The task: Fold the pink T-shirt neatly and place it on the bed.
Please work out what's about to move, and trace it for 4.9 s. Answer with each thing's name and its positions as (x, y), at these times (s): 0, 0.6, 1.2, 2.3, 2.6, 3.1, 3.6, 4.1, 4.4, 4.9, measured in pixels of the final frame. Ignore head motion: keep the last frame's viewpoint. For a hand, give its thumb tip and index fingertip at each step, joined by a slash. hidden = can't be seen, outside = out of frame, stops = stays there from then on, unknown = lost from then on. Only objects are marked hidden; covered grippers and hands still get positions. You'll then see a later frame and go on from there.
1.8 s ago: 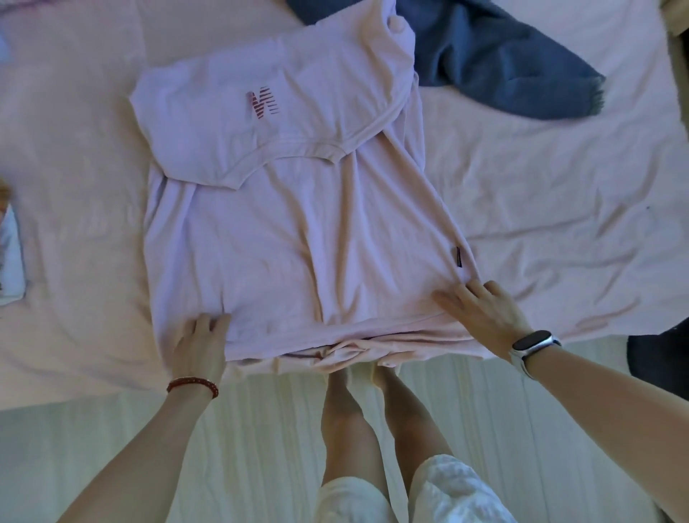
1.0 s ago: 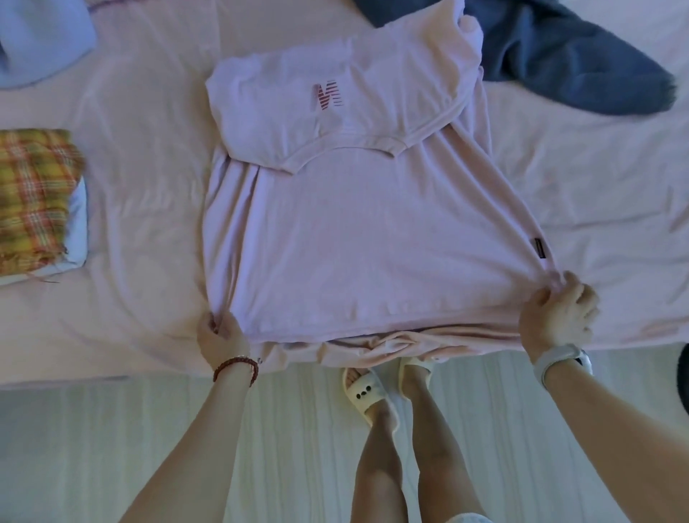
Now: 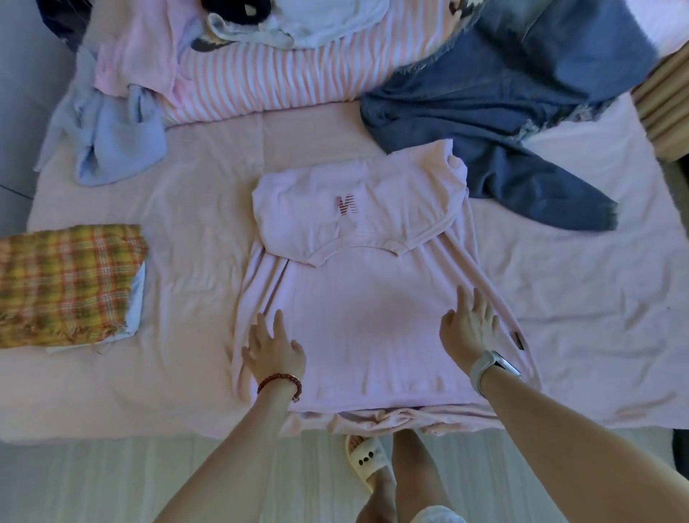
pink T-shirt: (371, 289) (371, 289) (365, 278) (370, 244) (367, 263) (365, 275) (368, 271) (370, 277) (365, 269) (362, 271)
left hand: (289, 339)/(272, 308) (315, 173)/(309, 150) (310, 182)/(308, 171) (271, 226)/(292, 216) (280, 284)/(301, 274) (287, 325)/(307, 313) (260, 250)/(245, 243) (255, 227)/(238, 240) (234, 220)/(234, 236) (219, 239)/(226, 240)
right hand: (454, 310)/(464, 284) (419, 148)/(411, 125) (418, 144)/(414, 138) (475, 185)/(459, 177) (476, 251)/(455, 245) (491, 300)/(467, 294) (385, 271)/(385, 258) (346, 255)/(347, 240) stops

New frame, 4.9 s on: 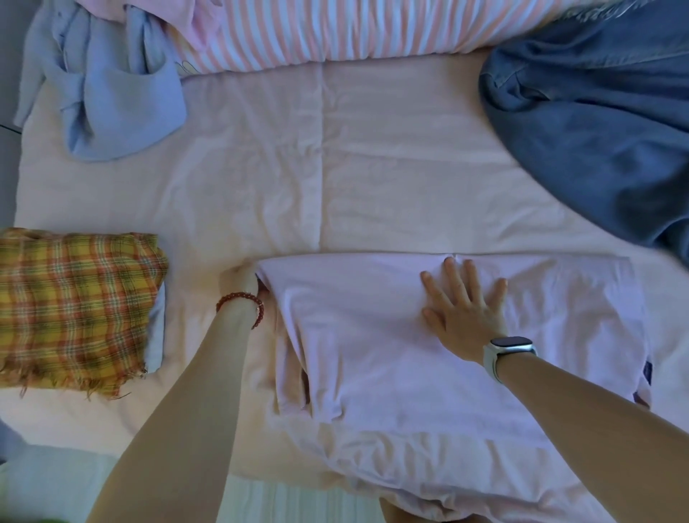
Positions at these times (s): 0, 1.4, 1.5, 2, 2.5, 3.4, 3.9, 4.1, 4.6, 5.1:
pink T-shirt: (458, 345) (456, 356) (456, 356) (445, 348) (469, 347) (471, 355) (468, 356) (499, 365) (368, 369) (354, 370)
left hand: (260, 261)/(269, 267) (294, 384)/(267, 363) (358, 375)/(328, 339) (516, 361)/(497, 290) (513, 356)/(496, 290) (625, 343)/(638, 310) (605, 341)/(613, 303) (554, 335)/(564, 335) (296, 363)/(314, 369) (303, 400)/(306, 414)
right hand: (427, 307)/(427, 280) (480, 336)/(467, 302) (527, 325)/(514, 298) (641, 268)/(628, 276) (674, 272)/(666, 271) (632, 411)/(633, 413) (639, 406)/(642, 411) (643, 418)/(617, 398) (373, 389)/(360, 349) (313, 269)/(316, 277)

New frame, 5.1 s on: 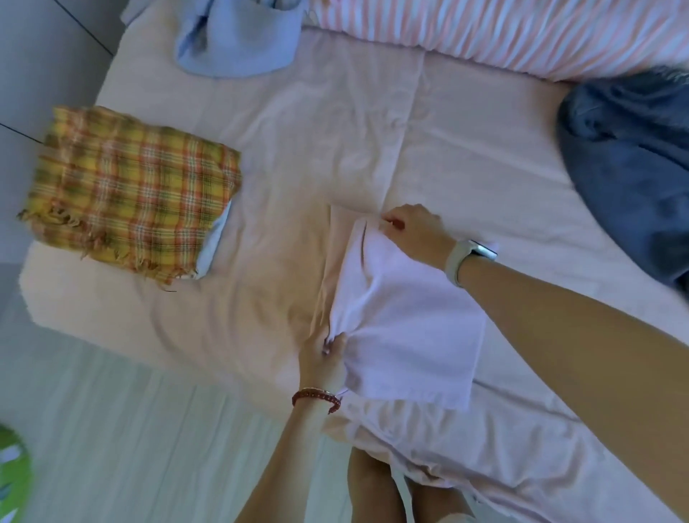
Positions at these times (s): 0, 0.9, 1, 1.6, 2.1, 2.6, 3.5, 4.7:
pink T-shirt: (401, 315) (396, 307) (397, 305) (397, 307) (397, 307) (402, 308) (99, 189) (130, 201)
left hand: (340, 335)/(342, 346) (336, 219)/(342, 223) (330, 218)/(334, 224) (381, 275)/(375, 247) (349, 283)/(307, 263) (365, 300)/(346, 275) (25, 170)/outside outside
right hand: (383, 220)/(381, 229) (425, 273)/(423, 246) (422, 268)/(423, 241) (409, 274)/(406, 254) (483, 304)/(490, 284) (451, 318)/(467, 290) (168, 217)/(194, 178) (58, 160)/(83, 152)

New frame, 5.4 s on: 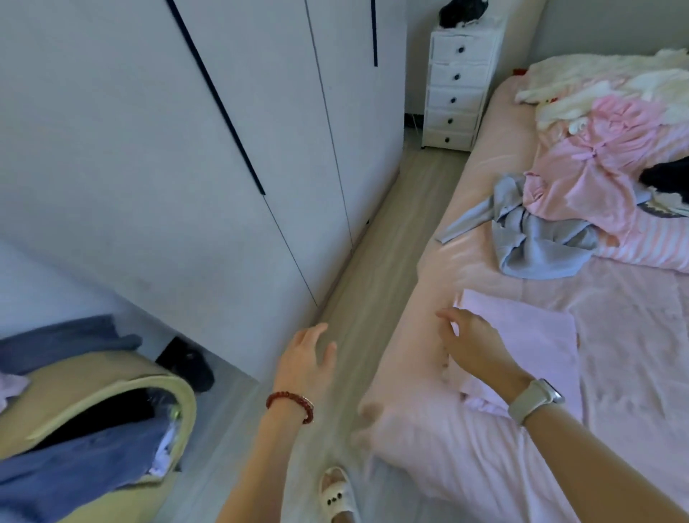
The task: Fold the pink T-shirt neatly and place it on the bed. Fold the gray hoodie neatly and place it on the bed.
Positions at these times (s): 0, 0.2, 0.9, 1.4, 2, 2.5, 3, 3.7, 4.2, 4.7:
gray collared sweater (hoodie) with black lettering: (535, 239) (535, 239) (535, 239) (535, 239) (535, 239) (534, 207) (544, 134) (552, 110) (493, 47) (482, 15)
left hand: (331, 339)/(326, 321) (273, 318)/(272, 300) (372, 177)/(377, 171) (480, 151)/(486, 151) (501, 202)/(522, 209) (507, 188)/(512, 190) (587, 99)/(589, 127) (593, 75)/(605, 68) (529, 24)/(536, 13) outside/(498, 12)
right hand: (443, 319)/(435, 310) (375, 302)/(372, 297) (422, 199)/(423, 199) (503, 182)/(502, 186) (480, 229)/(506, 233) (509, 221)/(514, 224) (583, 143)/(594, 154) (586, 117)/(607, 116) (501, 28)/(518, 17) (487, 9)/(494, 25)

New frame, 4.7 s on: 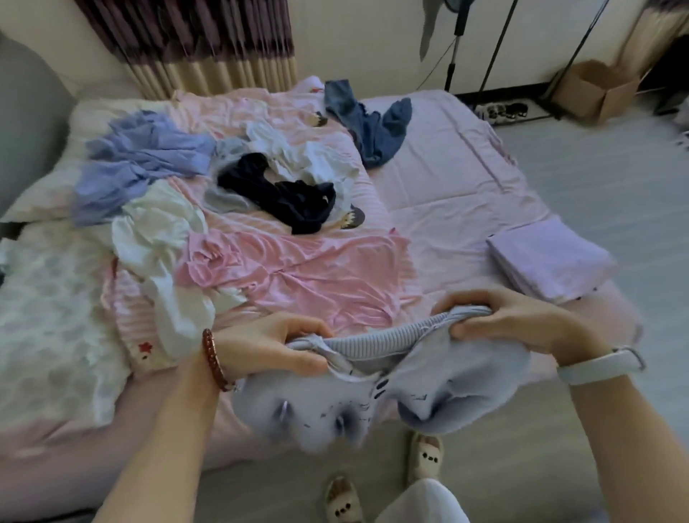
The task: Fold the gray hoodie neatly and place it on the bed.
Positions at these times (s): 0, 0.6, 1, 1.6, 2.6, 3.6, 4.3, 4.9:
gray collared sweater (hoodie) with black lettering: (371, 388) (349, 236) (342, 246) (343, 247) (346, 255) (361, 262) stops
left hand: (331, 370)/(338, 358) (314, 167)/(301, 155) (328, 252)/(311, 242) (370, 246)/(364, 233) (346, 311)/(322, 306) (307, 347)/(297, 340) (364, 359)/(359, 341) (373, 239)/(372, 239)
right hand: (449, 339)/(431, 327) (365, 152)/(372, 138) (382, 239)/(392, 233) (432, 246)/(430, 247) (380, 288)/(385, 291) (449, 300)/(450, 297) (445, 351)/(420, 334) (420, 240)/(419, 238)

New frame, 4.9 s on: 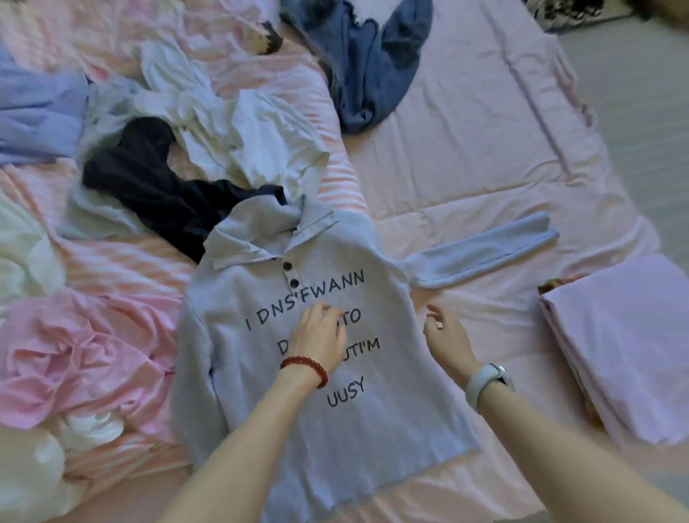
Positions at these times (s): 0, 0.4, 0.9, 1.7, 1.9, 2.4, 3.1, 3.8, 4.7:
gray collared sweater (hoodie) with black lettering: (320, 345) (320, 345) (317, 314) (363, 312) (331, 339) (322, 346) (320, 336) (320, 333) (301, 346)
left hand: (340, 321)/(342, 310) (411, 238)/(413, 232) (429, 258)/(408, 270) (371, 157)/(394, 190) (302, 257)/(300, 261) (216, 330)/(209, 322) (341, 255)/(337, 262) (203, 351)/(181, 351) (144, 360)/(145, 373)
right hand: (428, 318)/(426, 303) (492, 261)/(488, 260) (537, 230)/(539, 231) (426, 215)/(414, 193) (346, 285)/(331, 264) (399, 281)/(391, 252) (398, 222)/(405, 230) (275, 347)/(257, 328) (174, 408)/(187, 373)

